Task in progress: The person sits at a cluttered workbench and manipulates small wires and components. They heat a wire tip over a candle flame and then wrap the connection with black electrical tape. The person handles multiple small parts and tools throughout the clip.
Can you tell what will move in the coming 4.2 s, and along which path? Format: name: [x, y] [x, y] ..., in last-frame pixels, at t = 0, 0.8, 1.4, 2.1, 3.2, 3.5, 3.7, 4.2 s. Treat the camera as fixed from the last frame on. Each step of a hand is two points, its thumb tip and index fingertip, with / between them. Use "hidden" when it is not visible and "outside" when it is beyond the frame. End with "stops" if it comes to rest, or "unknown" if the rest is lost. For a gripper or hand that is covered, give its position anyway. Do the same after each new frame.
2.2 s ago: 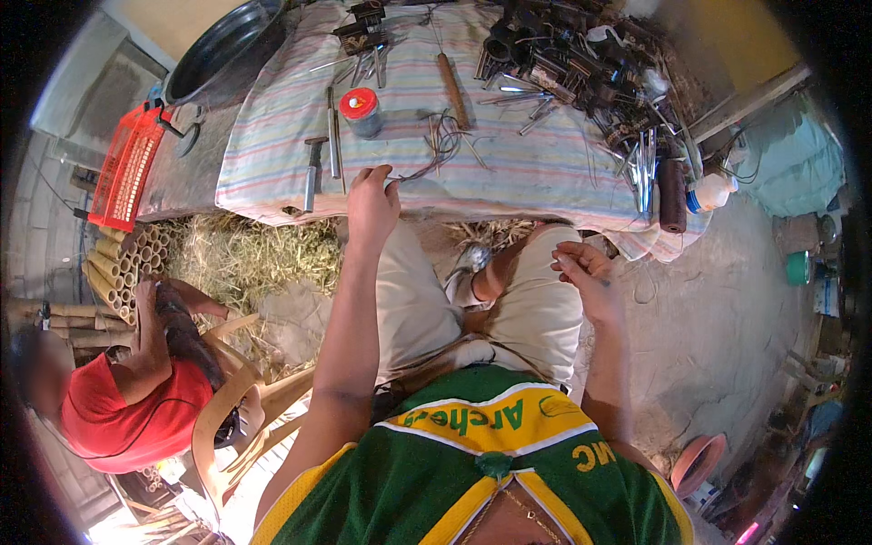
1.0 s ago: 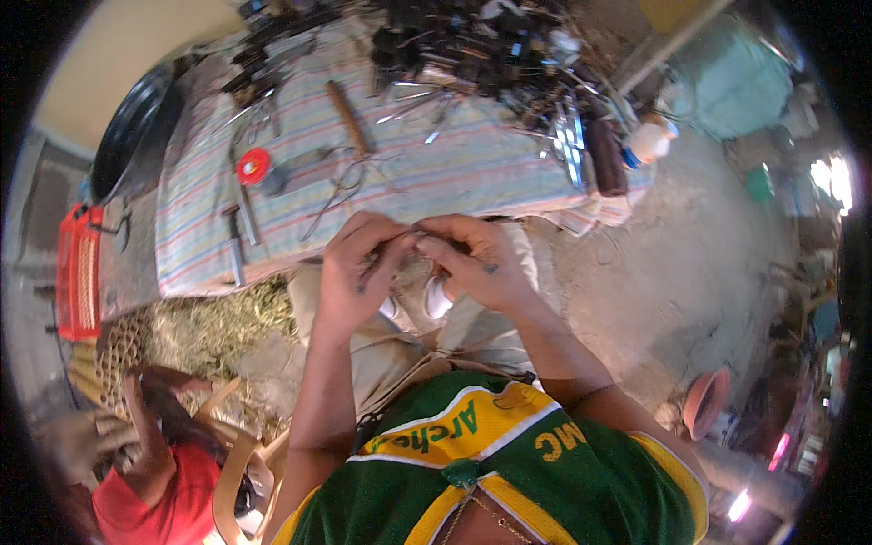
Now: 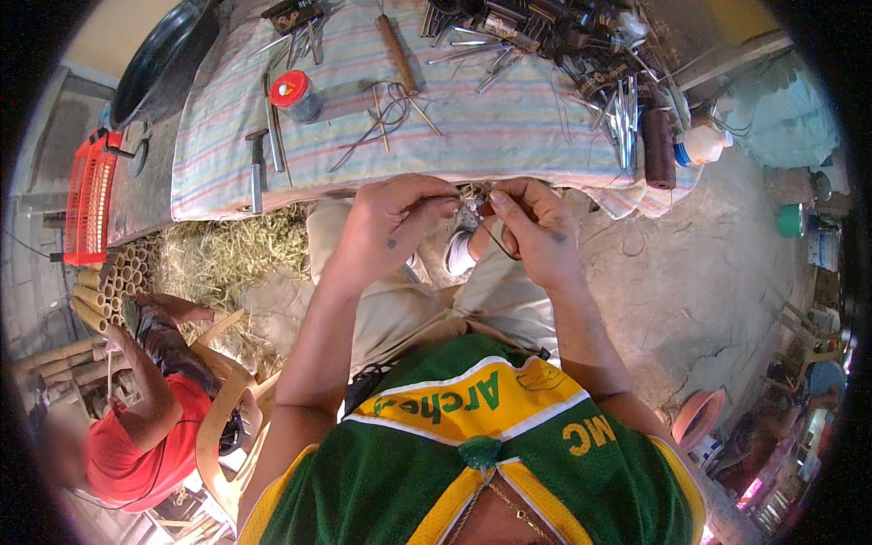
short dark cord piece: [493, 237] [499, 248] [500, 257] [502, 268] [458, 163] [465, 177] [485, 228] [643, 40]
left hand: [445, 210]/[446, 194] [470, 212]/[466, 196] [446, 211]/[452, 189] [461, 229]/[464, 215] [417, 175]/[421, 170] [433, 187]/[428, 180] [448, 176]/[451, 168] outside
right hand: [497, 197]/[491, 193] [491, 212]/[483, 210] [484, 216]/[477, 217] [484, 232]/[475, 237] [511, 214]/[509, 202] [487, 208]/[493, 176] [480, 190]/[478, 166] [613, 13]/[585, 4]

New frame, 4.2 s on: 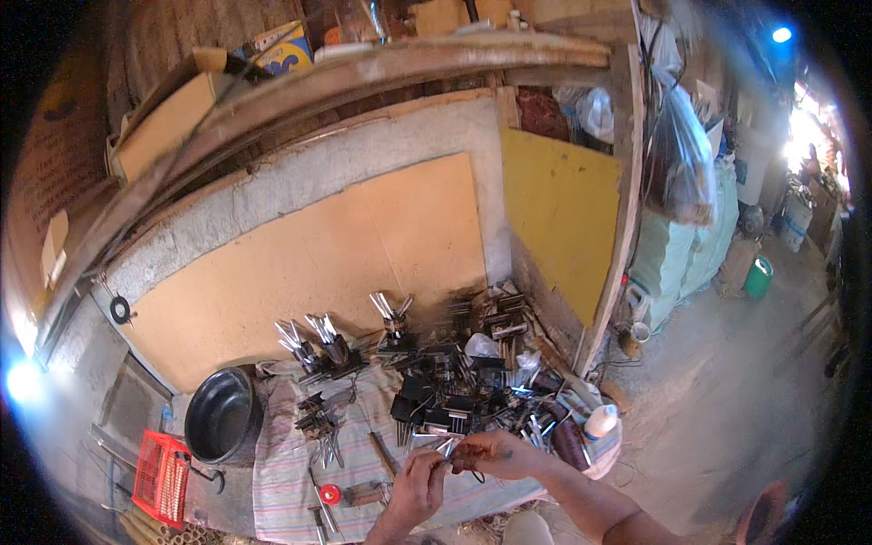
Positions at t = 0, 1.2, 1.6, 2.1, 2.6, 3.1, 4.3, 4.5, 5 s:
short dark cord piece: [476, 473] [636, 414] [629, 423] [599, 428] [557, 420] [577, 452] [573, 424] [562, 390] [523, 390]
glass jar oil lamp: [361, 20] [366, 45] [329, 19] [270, 60] [142, 216] [291, 19] hidden hidden hidden
white lighter: [343, 50] [343, 50] [343, 50] [343, 50] [343, 50] [343, 50] [372, 40] [445, 292] [475, 386]
left hand: [444, 469]/[441, 460] [377, 31]/[353, 46] [343, 3]/[324, 12] unknown
right hand: [458, 466]/[448, 462] [639, 394]/[630, 394] [632, 404]/[626, 401] [595, 408]/[587, 406] [554, 406]/[549, 404] [577, 430]/[569, 428] [580, 409]/[574, 415] [564, 383]/[561, 387] [518, 376]/[514, 376]

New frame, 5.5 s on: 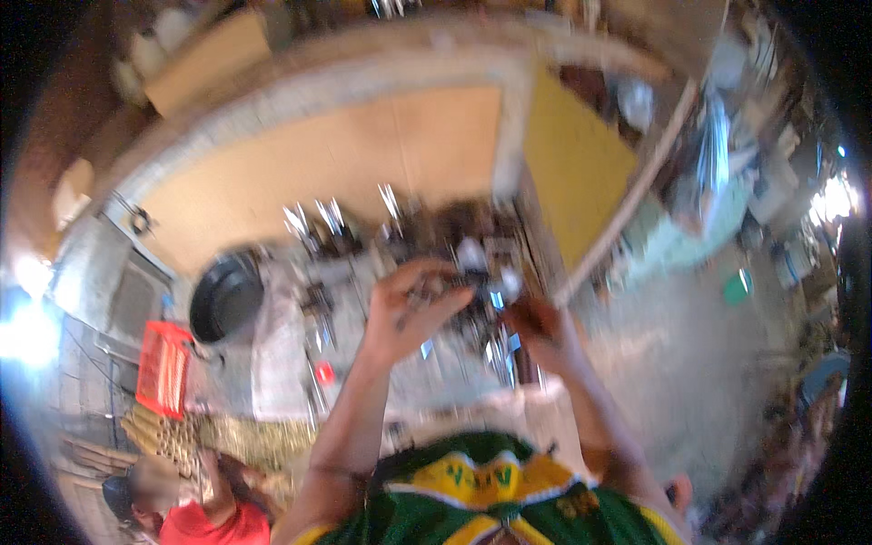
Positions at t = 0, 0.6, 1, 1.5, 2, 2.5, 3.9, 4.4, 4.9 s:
short dark cord piece: [520, 333] [537, 348] [506, 343] [475, 337] [479, 367] [464, 390] [471, 409] [461, 385] [453, 369]
glass jar oil lamp: [395, 7] outside [375, 159] [385, 346] [440, 368] [437, 361] stops
white lighter: hidden hidden hidden hidden [428, 376] [410, 371] [421, 351] [407, 365] hidden
left hand: [464, 283]/[451, 261] outside unknown
right hand: [508, 317]/[504, 312] [539, 337]/[535, 339] [529, 338]/[525, 339] [477, 327]/[473, 327] [478, 350]/[477, 347] [466, 389]/[466, 384] [474, 405]/[473, 401] [462, 384]/[462, 378] [454, 365]/[454, 363]

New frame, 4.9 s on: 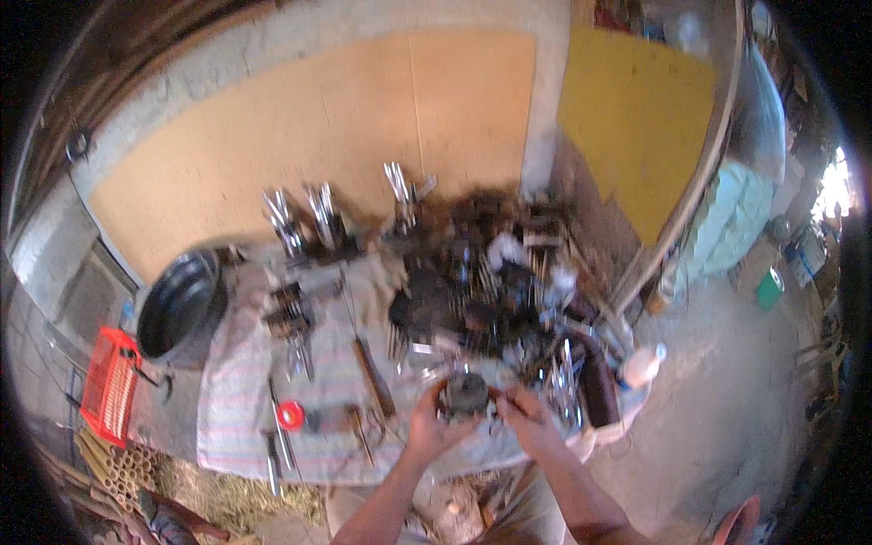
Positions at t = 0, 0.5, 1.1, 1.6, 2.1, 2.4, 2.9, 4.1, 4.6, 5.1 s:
short dark cord piece: [496, 409] [728, 132] hidden outside [631, 162] [522, 252] [476, 325] [471, 362] [467, 369] [460, 372]
glass jar oil lamp: [463, 398] hidden hidden outside [232, 33] [186, 165] [349, 272] [354, 264] stops
right hand: [499, 403]/[496, 400] [706, 83]/[672, 92] unknown

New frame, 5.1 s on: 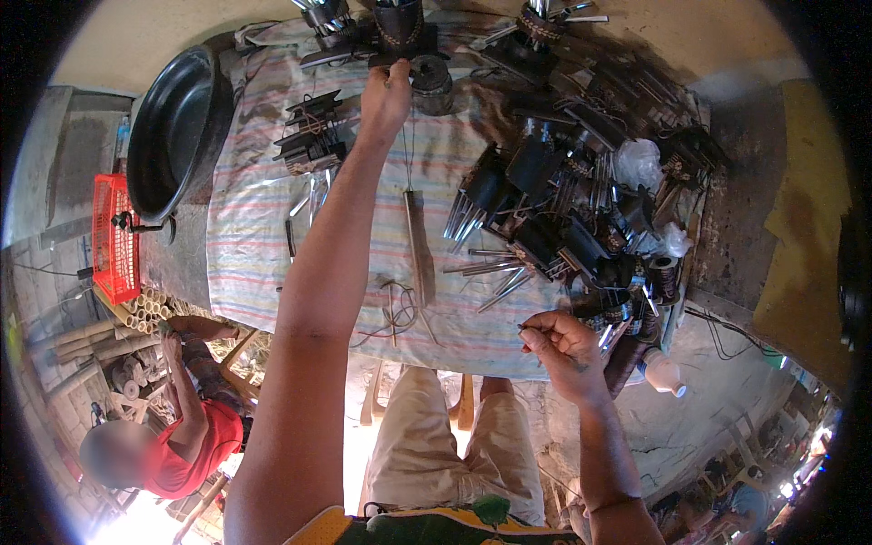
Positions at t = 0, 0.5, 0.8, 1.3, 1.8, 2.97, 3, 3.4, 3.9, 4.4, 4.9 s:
short dark cord piece: [525, 335] [525, 336] [525, 334] [490, 157] [432, 145] [434, 69] [433, 68] [432, 67] [431, 67] [400, 95] [426, 85]
white lighter: hidden [413, 77] [397, 115] [373, 179] hidden hidden hidden hidden hidden hidden [361, 191]
left hand: [396, 64]/[393, 75] [406, 70]/[389, 71] [399, 65]/[386, 82] [380, 181]/[370, 176] [433, 148]/[438, 141] [391, 134]/[393, 132] [390, 135]/[392, 133] [388, 137]/[390, 134] [389, 132]/[394, 128] [407, 92]/[414, 91] [406, 89]/[404, 97]
right hand: [526, 336]/[523, 330] [526, 337]/[523, 332] [527, 335]/[524, 330] [498, 165]/[500, 160] [452, 153]/[452, 147] [446, 70]/[450, 60] [446, 69]/[451, 60] [446, 69]/[450, 60] [445, 69]/[451, 60] [422, 99]/[421, 87] [441, 90]/[444, 82]

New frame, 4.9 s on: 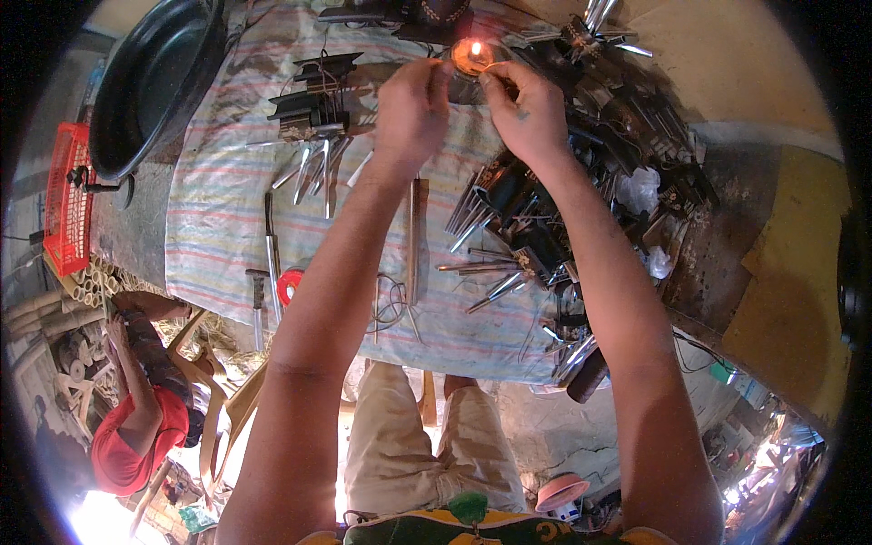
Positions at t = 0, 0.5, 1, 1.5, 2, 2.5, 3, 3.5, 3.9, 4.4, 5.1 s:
short dark cord piece: [481, 71] [486, 57] [486, 64] [491, 186] [436, 268] [435, 283] [442, 287] [450, 291] stops
second short dark cord piece: [387, 300] [387, 300] [387, 300] [387, 300] [387, 300] [391, 288] [444, 262] [444, 276] [485, 280] [471, 257] [496, 93]
left hand: [449, 69]/[441, 76] [427, 85]/[418, 88] [434, 76]/[436, 81] [452, 128]/[443, 132] [390, 275]/[401, 253] [380, 273]/[382, 264] [437, 268]/[442, 244] [399, 271]/[401, 256] [448, 267]/[448, 251] [461, 261]/[458, 246] [445, 132]/[431, 112]
right hand: [484, 79]/[487, 72] [489, 60]/[493, 56] [480, 73]/[480, 70] [459, 145]/[458, 164] [445, 269]/[443, 264] [433, 272]/[431, 255] [440, 217]/[434, 215] [468, 227]/[459, 230] [489, 248]/[483, 250] [480, 257]/[475, 258] [495, 93]/[496, 94]

